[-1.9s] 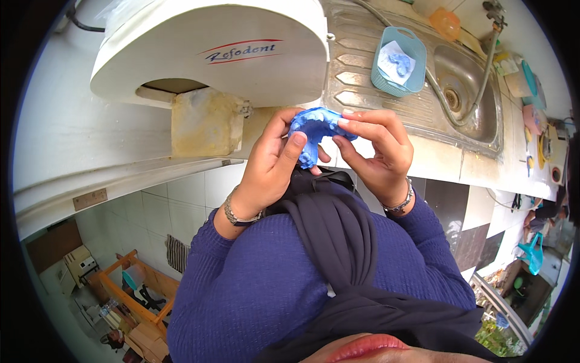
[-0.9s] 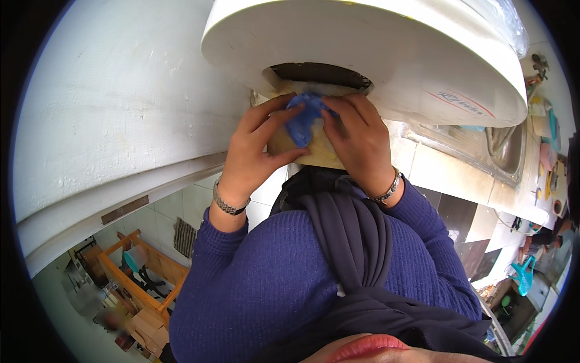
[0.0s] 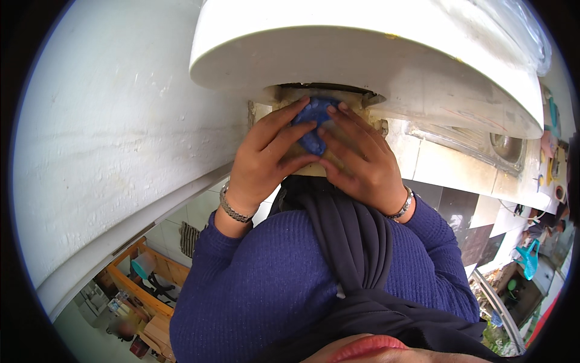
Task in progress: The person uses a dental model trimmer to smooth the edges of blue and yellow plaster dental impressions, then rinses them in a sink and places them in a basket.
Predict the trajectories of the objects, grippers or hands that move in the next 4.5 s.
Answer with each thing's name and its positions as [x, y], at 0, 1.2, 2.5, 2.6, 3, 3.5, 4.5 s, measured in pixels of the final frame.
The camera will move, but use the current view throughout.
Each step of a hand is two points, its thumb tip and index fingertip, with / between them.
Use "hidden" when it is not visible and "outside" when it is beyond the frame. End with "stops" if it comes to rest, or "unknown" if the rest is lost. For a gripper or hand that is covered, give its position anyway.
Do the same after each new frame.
left hand: [313, 160]/[311, 124] [310, 153]/[309, 122] stops

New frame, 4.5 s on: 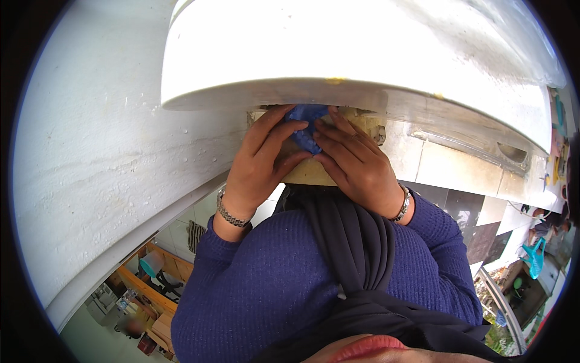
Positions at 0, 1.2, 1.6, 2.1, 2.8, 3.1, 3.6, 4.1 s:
left hand: [304, 155]/[302, 123] [309, 159]/[299, 131] [311, 159]/[305, 130] [307, 158]/[307, 129] [290, 156]/[301, 149] [293, 154]/[302, 140] stops
right hand: [319, 160]/[320, 139] [334, 157]/[326, 137] [341, 147]/[331, 124] [343, 145]/[335, 122] [344, 152]/[331, 137] [345, 154]/[334, 141] [344, 151]/[334, 139] [344, 147]/[338, 136]

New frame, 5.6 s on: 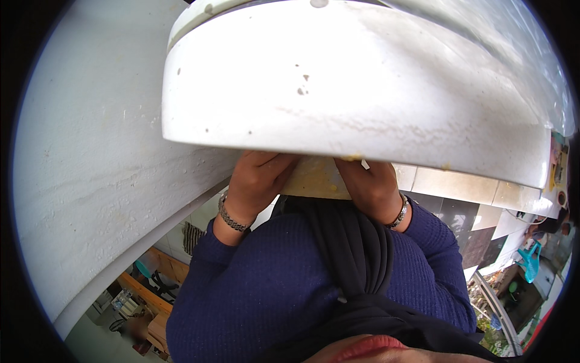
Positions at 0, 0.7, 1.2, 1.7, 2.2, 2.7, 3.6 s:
left hand: [290, 161]/[297, 150] [291, 159]/[297, 149] [287, 159]/[295, 145] [284, 161]/[293, 143] [283, 164]/[289, 140] [284, 163]/[290, 140] [289, 163]/[306, 131]
right hand: [343, 158]/[342, 148] [345, 158]/[343, 148] [345, 159]/[343, 152] [344, 163]/[343, 153] [346, 164]/[339, 151] [340, 166]/[339, 154] [341, 159]/[330, 148]

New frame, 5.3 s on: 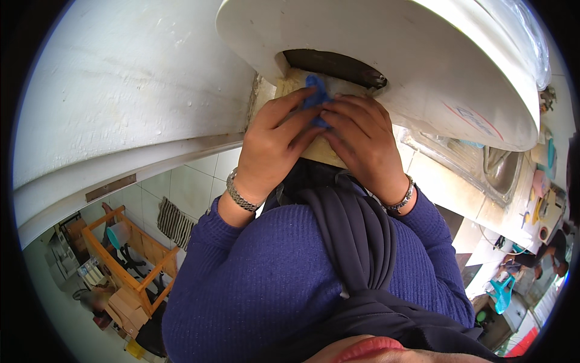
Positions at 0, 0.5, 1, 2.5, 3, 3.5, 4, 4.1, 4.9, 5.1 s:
blue plaster dental cast: [317, 97] [324, 93] [325, 93] [327, 93] [328, 93] [327, 93] [324, 94] [324, 94] [426, 162] [471, 183]
left hand: [313, 131]/[318, 109] [318, 127]/[321, 104] [319, 126]/[325, 102] [319, 125]/[325, 102] [316, 125]/[324, 101] [316, 126]/[323, 103] [318, 127]/[322, 104] [318, 127]/[321, 105] [427, 177]/[428, 147] [474, 173]/[473, 164]
right hand: [336, 138]/[328, 116] [340, 133]/[333, 112] [336, 129]/[332, 112] [333, 130]/[331, 112] [332, 132]/[329, 112] [334, 132]/[330, 113] [338, 132]/[332, 113] [338, 133]/[331, 113] [424, 194]/[427, 189] [484, 193]/[491, 184]

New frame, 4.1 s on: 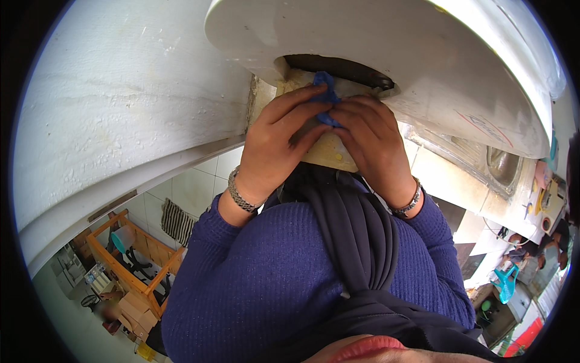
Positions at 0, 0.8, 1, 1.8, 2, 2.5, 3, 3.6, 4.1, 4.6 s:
blue plaster dental cast: [328, 95] [433, 164] [476, 181] [506, 168] [505, 164] [504, 163] [508, 156] [507, 149] [482, 179] [331, 139]
left hand: [322, 129]/[326, 106] [435, 181]/[436, 148] [479, 171]/[478, 161] [513, 158]/[506, 158] [511, 152]/[505, 155] [512, 150]/[505, 153] [515, 151]/[508, 146] [512, 137]/[507, 135] [485, 196]/[477, 154] [346, 162]/[321, 119]
right hand: [344, 135]/[336, 115] [431, 195]/[434, 191] [489, 191]/[496, 182] [514, 159]/[511, 160] [516, 156]/[511, 157] [511, 154]/[508, 154] [510, 163]/[507, 165] [516, 166]/[521, 160] [479, 193]/[496, 173] [345, 169]/[349, 155]

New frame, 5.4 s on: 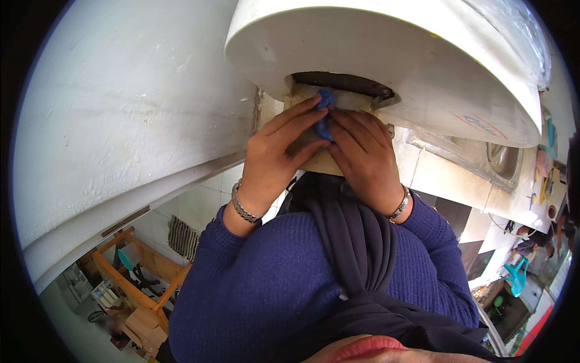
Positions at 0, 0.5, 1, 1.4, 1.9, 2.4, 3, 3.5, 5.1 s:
left hand: [322, 144]/[323, 112] [325, 137]/[321, 106] [327, 136]/[321, 106] [327, 135]/[320, 106] [324, 135]/[321, 105] [321, 136]/[321, 106] [319, 138]/[322, 106] [320, 137]/[320, 109] [324, 132]/[318, 106]

